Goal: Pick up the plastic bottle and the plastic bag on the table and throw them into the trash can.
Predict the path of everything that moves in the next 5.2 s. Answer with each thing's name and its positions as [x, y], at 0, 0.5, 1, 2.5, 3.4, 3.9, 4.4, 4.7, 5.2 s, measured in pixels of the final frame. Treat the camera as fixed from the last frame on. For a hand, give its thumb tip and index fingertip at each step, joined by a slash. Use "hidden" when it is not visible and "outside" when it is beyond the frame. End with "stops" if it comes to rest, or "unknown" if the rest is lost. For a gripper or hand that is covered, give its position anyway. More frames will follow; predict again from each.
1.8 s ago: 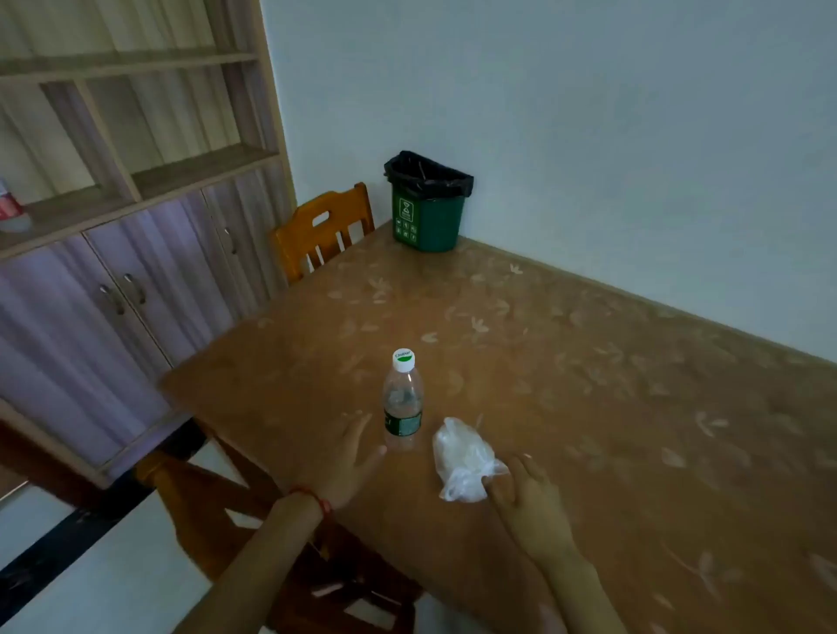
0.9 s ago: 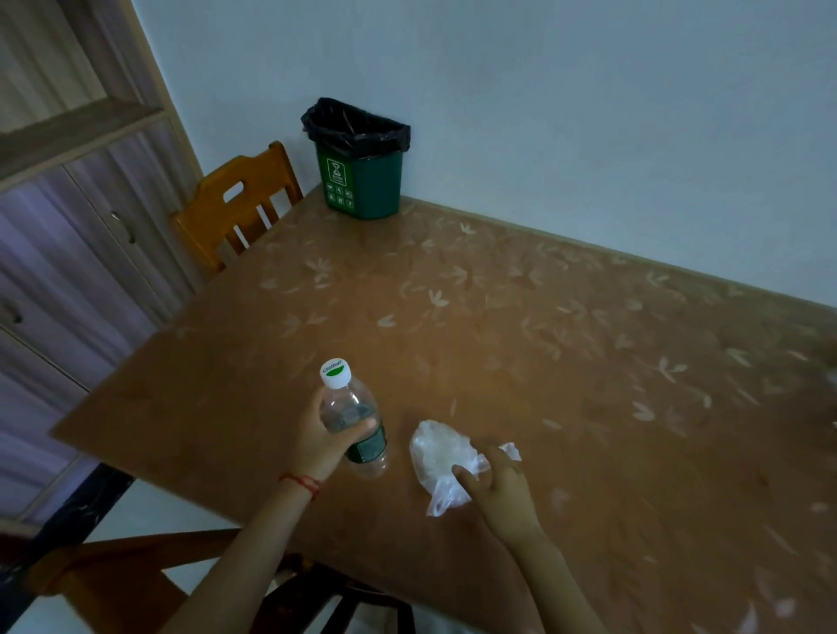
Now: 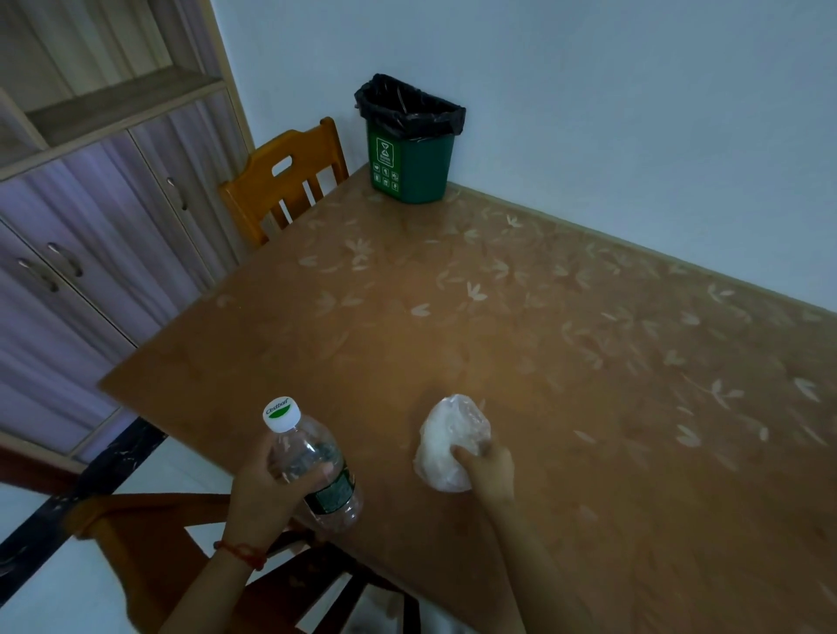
clear plastic bottle with green label: [315, 468] [282, 493] [157, 545] outside outside outside outside outside outside
crumpled white plastic bag: [451, 442] [426, 444] [362, 448] outside outside outside outside outside [72, 197]
left hand: [341, 470]/[309, 430] [296, 486]/[269, 447] [179, 518]/[131, 478] outside outside outside outside outside outside/[38, 160]
right hand: [451, 449]/[465, 450] [430, 452]/[439, 441] [372, 454]/[379, 448] outside outside outside outside outside [67, 194]/[71, 197]

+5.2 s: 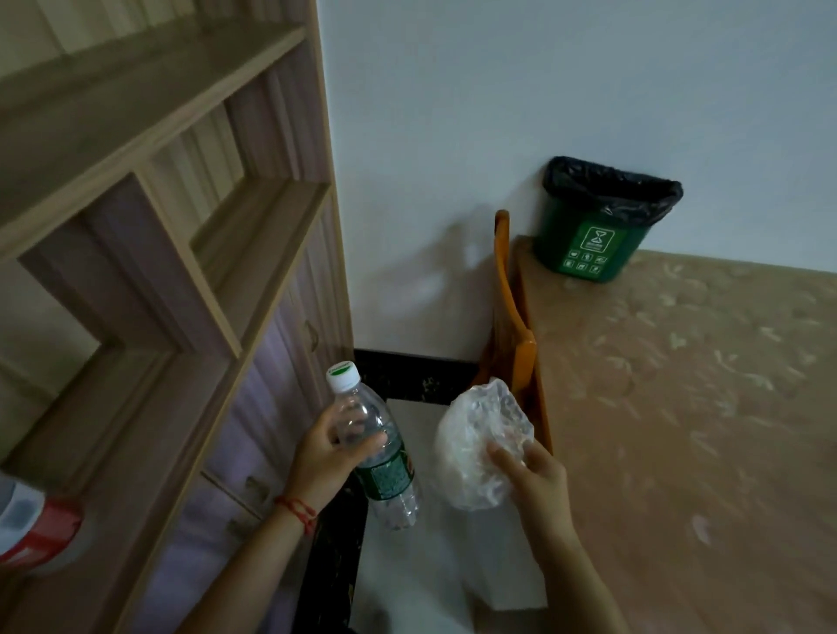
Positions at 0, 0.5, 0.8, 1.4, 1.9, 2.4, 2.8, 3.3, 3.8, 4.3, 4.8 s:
clear plastic bottle with green label: [375, 447] [394, 334] [412, 271] [432, 212] [480, 194] [512, 203] [528, 192] [532, 182] [539, 182] [572, 143] [596, 151]
crumpled white plastic bag: [480, 444] [478, 317] [484, 251] [486, 198] [533, 195] [570, 195] [612, 157] [614, 158] hidden hidden hidden
left hand: [391, 441]/[369, 400] [408, 316]/[391, 295] [426, 249]/[413, 234] [440, 180]/[433, 178] [488, 157]/[492, 164] [529, 172]/[533, 170] [545, 157]/[546, 161] [542, 137]/[548, 151] [550, 138]/[556, 151] [583, 104]/[579, 109] [602, 129]/[592, 122]
right hand: [489, 446]/[489, 447] [485, 314]/[485, 317] [491, 247]/[490, 247] [493, 194]/[493, 199] [542, 197]/[541, 195] [575, 195]/[573, 201] [618, 158]/[617, 157] [622, 153]/[621, 169] [589, 194]/[611, 192] [558, 255]/[581, 247] [557, 251]/[577, 244]

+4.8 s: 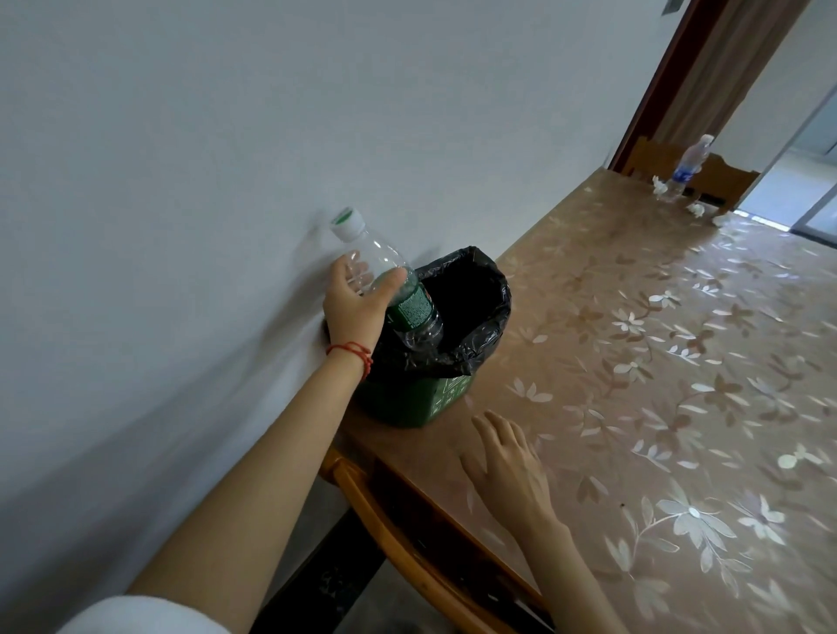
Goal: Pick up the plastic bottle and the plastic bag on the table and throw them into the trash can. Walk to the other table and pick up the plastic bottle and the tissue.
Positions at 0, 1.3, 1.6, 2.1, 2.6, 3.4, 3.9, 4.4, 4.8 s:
clear plastic bottle with green label: [394, 284] [385, 338] [385, 338] [385, 338] hidden hidden hidden hidden hidden
left hand: [401, 267]/[360, 250] [447, 451]/[432, 413] [488, 455]/[481, 413] [554, 482]/[533, 467] outside outside outside unknown
right hand: [464, 457]/[474, 423] [500, 483]/[517, 450] [537, 486]/[559, 459] [620, 593]/[669, 598] outside unknown

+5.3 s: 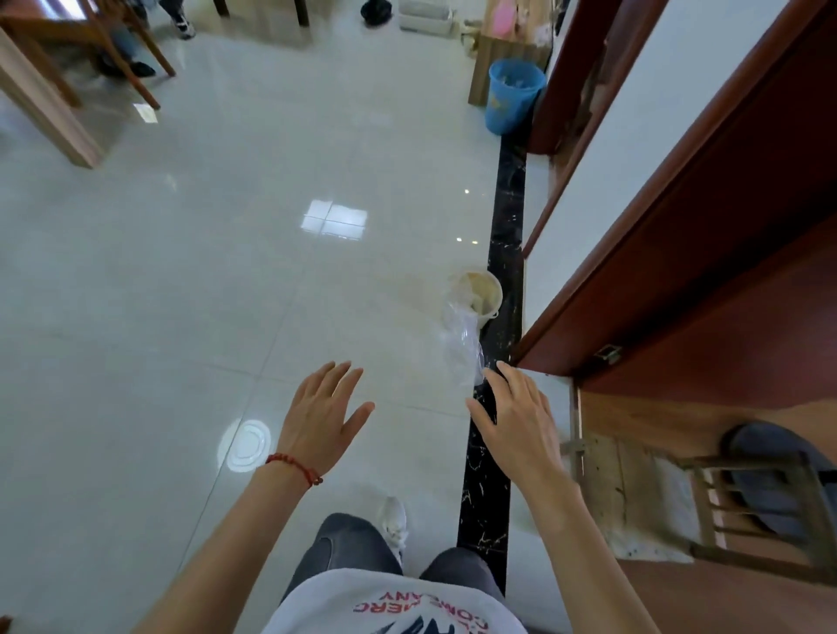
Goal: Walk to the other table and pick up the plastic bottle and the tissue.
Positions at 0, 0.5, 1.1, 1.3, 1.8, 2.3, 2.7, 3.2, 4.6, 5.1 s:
left hand: [371, 389]/[352, 384] [273, 300]/[261, 320] [136, 331]/[135, 367] [61, 345]/[67, 384] outside outside outside outside outside outside
right hand: [471, 395]/[487, 364] [371, 284]/[378, 267] [226, 264]/[223, 252] [149, 263]/[156, 257] outside outside outside outside outside outside

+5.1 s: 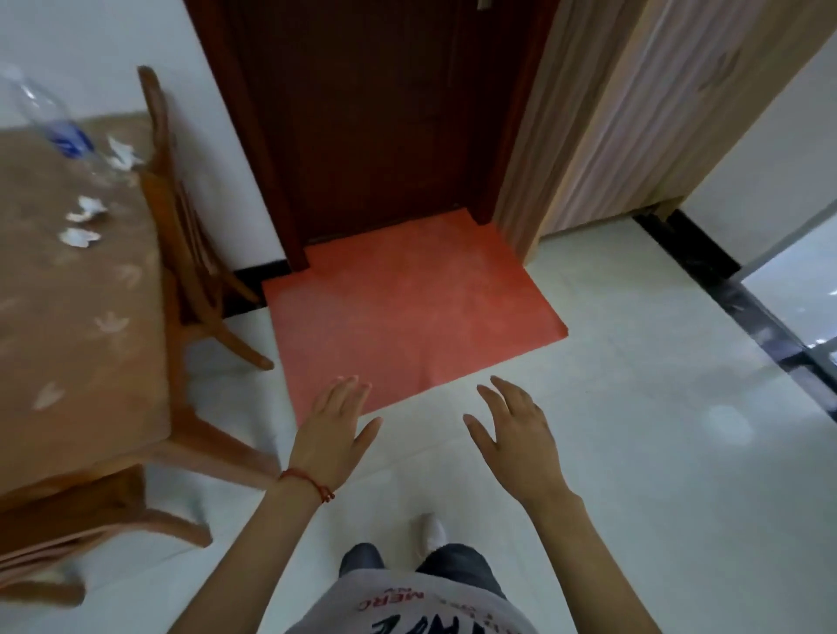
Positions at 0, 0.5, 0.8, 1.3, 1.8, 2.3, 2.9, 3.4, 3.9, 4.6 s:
left hand: [377, 402]/[359, 402] [350, 320]/[329, 323] [318, 247]/[305, 265] [289, 173]/[278, 194] [275, 123]/[259, 136] [241, 86]/[226, 105] [146, 93]/[130, 114] [78, 122]/[77, 158] [67, 133]/[57, 164] [66, 153]/[55, 182]
right hand: [469, 411]/[481, 397] [430, 334]/[435, 310] [382, 249]/[391, 248] [340, 175]/[345, 165] [320, 101]/[324, 103] [283, 73]/[288, 81] [179, 65]/[175, 65] [112, 89]/[104, 91] [64, 93]/[32, 77] [52, 103]/[30, 98]

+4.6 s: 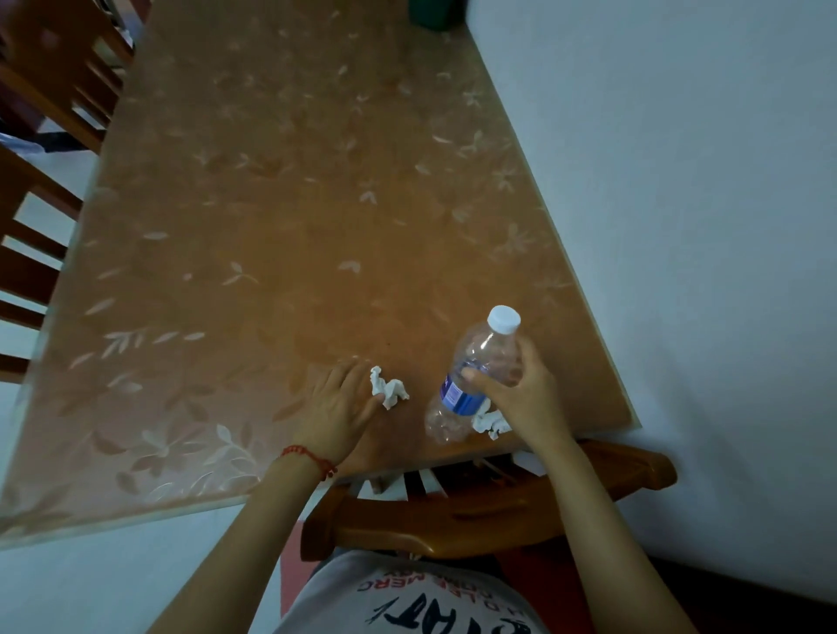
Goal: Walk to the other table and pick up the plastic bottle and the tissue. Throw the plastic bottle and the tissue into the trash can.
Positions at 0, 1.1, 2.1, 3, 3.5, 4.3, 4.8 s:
clear plastic bottle with blue label: [472, 379] [480, 399] [387, 373] outside outside outside outside
crumpled white tissue: hidden [331, 390] [266, 408] outside outside outside outside
left hand: [386, 393]/[369, 372] [401, 378]/[397, 384] [259, 407]/[246, 400] outside outside outside outside
right hand: [463, 372]/[496, 330] [479, 386]/[505, 351] [376, 365]/[387, 329] outside outside outside outside

